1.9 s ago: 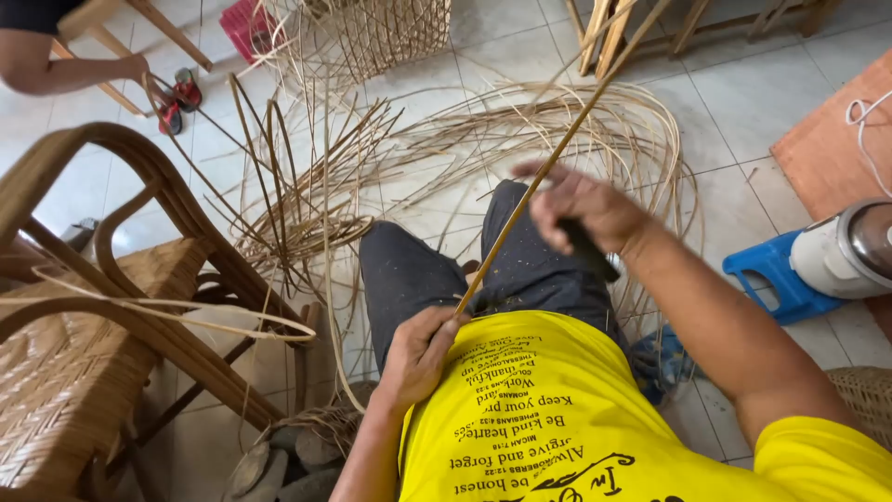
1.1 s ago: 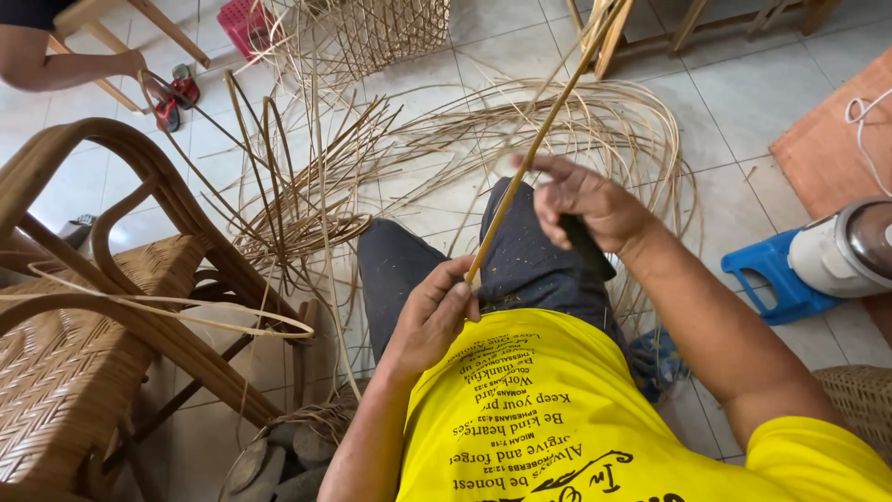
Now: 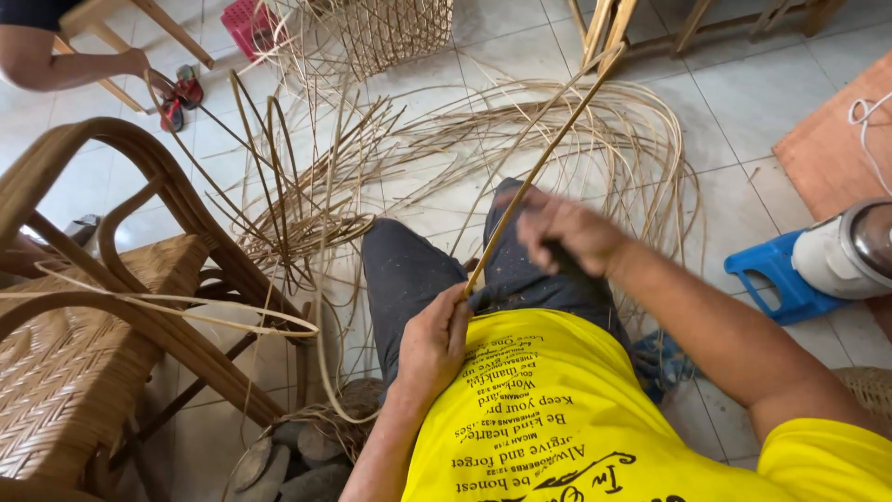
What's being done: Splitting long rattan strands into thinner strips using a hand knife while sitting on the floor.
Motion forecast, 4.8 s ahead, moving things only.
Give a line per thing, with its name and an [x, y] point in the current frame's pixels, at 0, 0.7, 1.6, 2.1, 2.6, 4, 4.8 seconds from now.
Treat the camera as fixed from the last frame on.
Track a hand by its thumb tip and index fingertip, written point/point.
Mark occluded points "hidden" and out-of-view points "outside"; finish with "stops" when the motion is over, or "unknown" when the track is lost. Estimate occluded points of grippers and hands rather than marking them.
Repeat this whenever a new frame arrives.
black-handled knife: [541, 237] [513, 196] [467, 237] [447, 239] [441, 231] [467, 244] [567, 122]
long rattan strand: [509, 213] [491, 217] [488, 193] [473, 200] [463, 202] [479, 211] [458, 219]
left hand: [464, 308]/[472, 283] [450, 311]/[463, 288] [465, 252]/[480, 248] [453, 246]/[460, 257] [446, 244]/[433, 259] [465, 271]/[471, 251] [436, 265]/[437, 285]
right hand: [523, 218]/[498, 199] [520, 201]/[503, 181] [483, 255]/[464, 198] [465, 259]/[452, 201] [456, 247]/[453, 208] [487, 264]/[467, 223] [562, 144]/[556, 116]

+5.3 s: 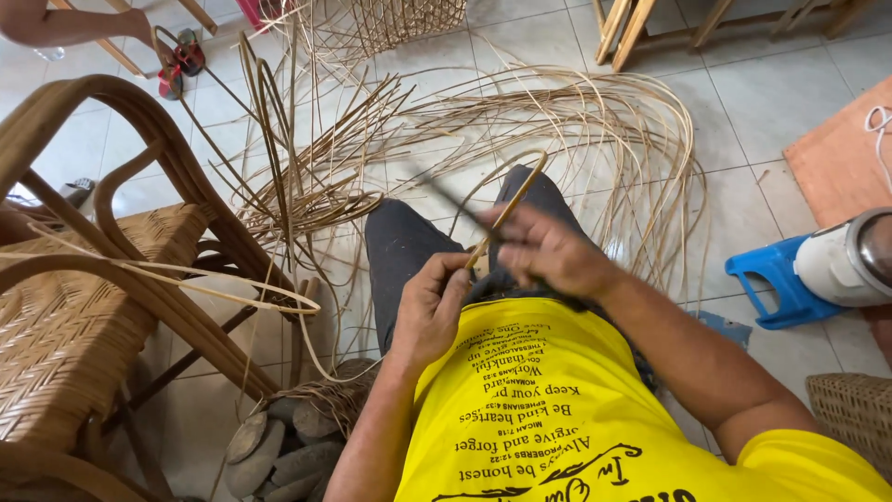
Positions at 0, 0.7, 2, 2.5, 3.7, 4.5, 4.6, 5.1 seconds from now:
black-handled knife: [491, 230] [559, 171] [552, 122] [528, 263] [510, 203] [519, 199] [524, 248] [534, 150]
long rattan strand: [499, 220] [520, 222] [502, 202] [491, 226] [506, 231] [499, 233] [495, 237] [484, 187]
left hand: [462, 275]/[477, 266] [485, 255]/[492, 255] [473, 269]/[490, 255] [464, 278]/[478, 271] [491, 287]/[496, 257] [472, 288]/[487, 264] [474, 287]/[489, 263] [428, 271]/[448, 258]
right hand: [507, 251]/[487, 214] [522, 201]/[527, 194] [513, 155]/[513, 136] [506, 254]/[475, 225] [517, 207]/[493, 191] [528, 209]/[495, 187] [519, 242]/[486, 211] [539, 154]/[517, 117]

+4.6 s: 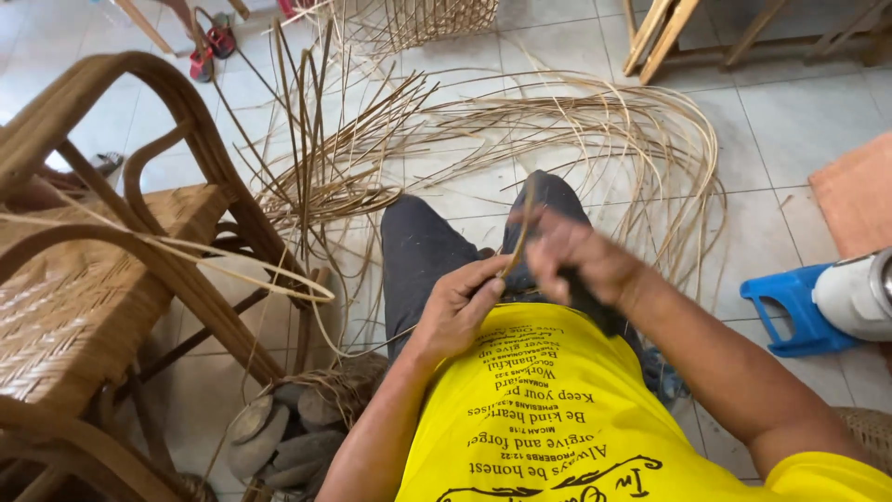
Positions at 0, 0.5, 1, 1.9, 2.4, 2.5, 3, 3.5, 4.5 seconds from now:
black-handled knife: [551, 251] [571, 153] [584, 182] [500, 242] [489, 254] [481, 257] [544, 180] [472, 279] [528, 220]
long rattan strand: [523, 237] [517, 187] [541, 177] [508, 207] [501, 216] [497, 217] [473, 231] [479, 233] [496, 242]
left hand: [498, 286]/[515, 262] [452, 266]/[473, 255] [486, 257]/[506, 230] [503, 283]/[497, 236] [487, 263]/[501, 247] [480, 269]/[489, 244] [447, 283]/[462, 275] [455, 277]/[470, 258] [488, 286]/[475, 249]
right hand: [546, 245]/[515, 211] [576, 157]/[557, 119] [580, 173]/[561, 124] [508, 250]/[488, 218] [496, 268]/[477, 215] [492, 270]/[474, 215] [544, 192]/[533, 175] [477, 287]/[472, 274] [502, 216]/[514, 225]

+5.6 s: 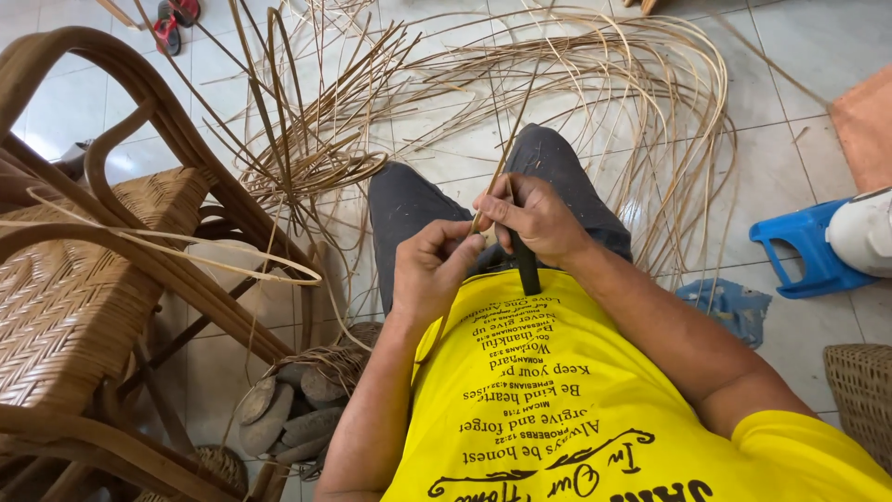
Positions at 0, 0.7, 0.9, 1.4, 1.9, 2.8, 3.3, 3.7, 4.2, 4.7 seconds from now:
black-handled knife: [510, 195] [500, 189] [496, 193] [524, 202] [501, 216] [590, 142] [508, 193] [501, 212] [579, 165] [595, 167]
long rattan strand: [482, 209] [479, 210] [462, 219] [437, 173] [420, 168] [433, 182] [457, 176] [472, 181] [446, 170] [416, 161]
left hand: [478, 244]/[476, 233] [466, 245]/[469, 237] [458, 238]/[462, 232] [420, 205]/[429, 201] [407, 197]/[417, 191] [415, 239]/[429, 232] [446, 202]/[454, 196] [465, 200]/[469, 201] [428, 199]/[436, 196] [407, 182]/[414, 177]
right hand: [482, 197]/[494, 205] [484, 214]/[494, 222] [487, 218]/[493, 224] [527, 211]/[525, 217] [497, 224]/[505, 232] [624, 85]/[590, 124] [482, 213]/[474, 214] [467, 223]/[475, 227] [547, 160]/[528, 185] [557, 173]/[552, 166]

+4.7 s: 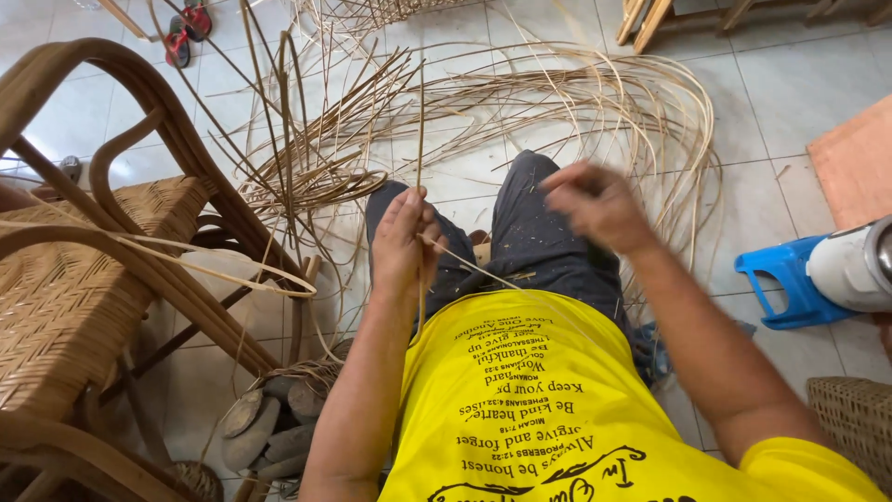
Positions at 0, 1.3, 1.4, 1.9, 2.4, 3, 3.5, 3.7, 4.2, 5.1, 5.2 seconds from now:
black-handled knife: [592, 188] [582, 185] [577, 187] [571, 213] [549, 266] [468, 225] [449, 201] [443, 202] [426, 219] [428, 222] [444, 232]
long rattan strand: [420, 174] [504, 268] [513, 273] [470, 208] [421, 185] [458, 191] [456, 181] [448, 180] [440, 186] [423, 191] [425, 197]
left hand: [410, 195]/[417, 190] [494, 283]/[498, 260] [503, 288]/[498, 254] [459, 244]/[476, 239] [411, 218]/[434, 223] [417, 260]/[444, 270] [430, 255]/[456, 222] [466, 246]/[459, 225] [429, 240]/[457, 261] [441, 237]/[450, 255] [439, 249]/[447, 266]
right hand: [555, 193]/[551, 185] [553, 179]/[516, 230] [544, 187]/[513, 236] [605, 186]/[533, 188] [540, 243]/[515, 231] [482, 245]/[473, 178] [479, 222]/[457, 189] [465, 225]/[446, 190] [450, 237]/[434, 205] [452, 238]/[430, 205] [454, 246]/[441, 188]

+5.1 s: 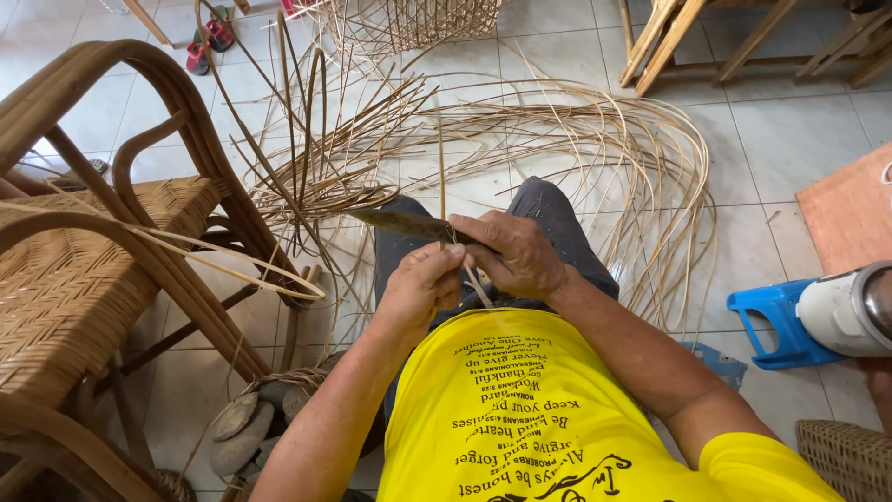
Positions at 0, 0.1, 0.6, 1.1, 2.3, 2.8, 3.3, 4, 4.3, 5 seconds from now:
black-handled knife: [446, 231] [460, 242] [507, 179] [554, 125] [551, 212] [480, 294] [517, 217] [497, 263] [516, 275] [526, 217]
long rattan strand: [443, 202] [445, 207] [487, 266] [479, 208] [500, 243] [491, 257] [501, 235] [510, 236] [511, 230] [489, 268]
left hand: [457, 247]/[464, 265] [454, 258]/[461, 276] [479, 354]/[466, 384] [464, 266]/[450, 278] [443, 310]/[464, 307] [451, 320]/[464, 312] [469, 314]/[476, 283] [474, 282]/[488, 292] [474, 289]/[491, 297] [456, 341]/[462, 342]
right hand: [467, 249]/[450, 215] [469, 257]/[461, 200] [499, 195]/[495, 186] [526, 134]/[513, 127] [554, 209]/[528, 182] [503, 308]/[463, 282] [525, 225]/[513, 212] [509, 273]/[477, 248] [519, 273]/[485, 250] [536, 233]/[511, 207]

